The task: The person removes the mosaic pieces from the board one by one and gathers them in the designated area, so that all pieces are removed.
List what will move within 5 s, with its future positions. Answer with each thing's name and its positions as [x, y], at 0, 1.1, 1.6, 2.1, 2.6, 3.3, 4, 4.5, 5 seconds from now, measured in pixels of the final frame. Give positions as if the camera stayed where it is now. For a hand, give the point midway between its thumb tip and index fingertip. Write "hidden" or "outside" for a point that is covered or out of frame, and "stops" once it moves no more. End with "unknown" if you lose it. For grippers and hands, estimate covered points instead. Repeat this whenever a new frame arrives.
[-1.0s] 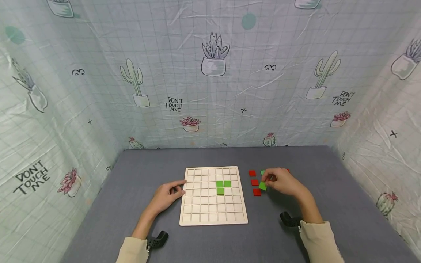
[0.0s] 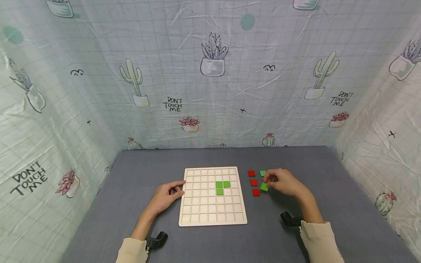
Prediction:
green square tile: [226, 184] [226, 184] [226, 184] [226, 184] [226, 184] [226, 184] [226, 184] [226, 183] [240, 180]
right hand: [265, 185] [272, 189] [270, 191] [269, 190] [250, 183] [224, 186] [224, 186] [224, 185] [238, 182]

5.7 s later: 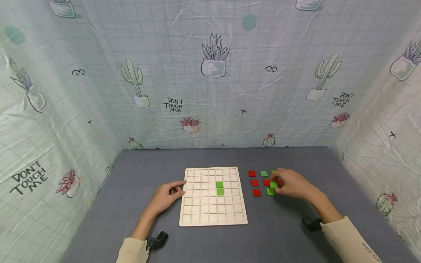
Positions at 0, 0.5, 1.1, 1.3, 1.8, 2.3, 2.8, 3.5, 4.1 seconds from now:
green square tile: [274, 185] [283, 190] stops
right hand: [272, 187] [280, 193] [280, 193] [277, 190] [248, 180] [223, 181] [218, 186] stops

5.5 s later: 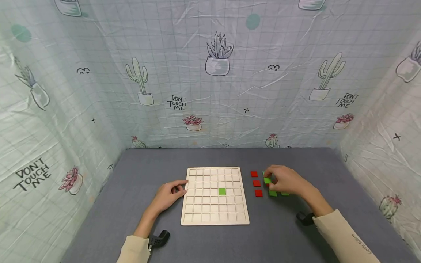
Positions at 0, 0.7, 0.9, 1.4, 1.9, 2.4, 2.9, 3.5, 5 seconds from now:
green square tile: [267, 180] [293, 188] [293, 190] stops
right hand: [267, 183] [292, 191] [292, 193] [293, 195] [282, 188] [251, 182] [230, 186] [221, 192] [221, 193]

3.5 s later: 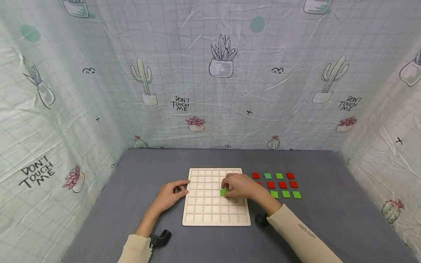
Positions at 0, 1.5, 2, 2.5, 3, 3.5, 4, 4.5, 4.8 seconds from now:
green square tile: [224, 193] [223, 193] [223, 193] [223, 193] [224, 193] [229, 187] [255, 188] [264, 203] [264, 205]
right hand: [222, 193] [223, 194] [223, 194] [223, 193] [222, 191] [229, 187] [255, 188] [265, 202] [264, 204]

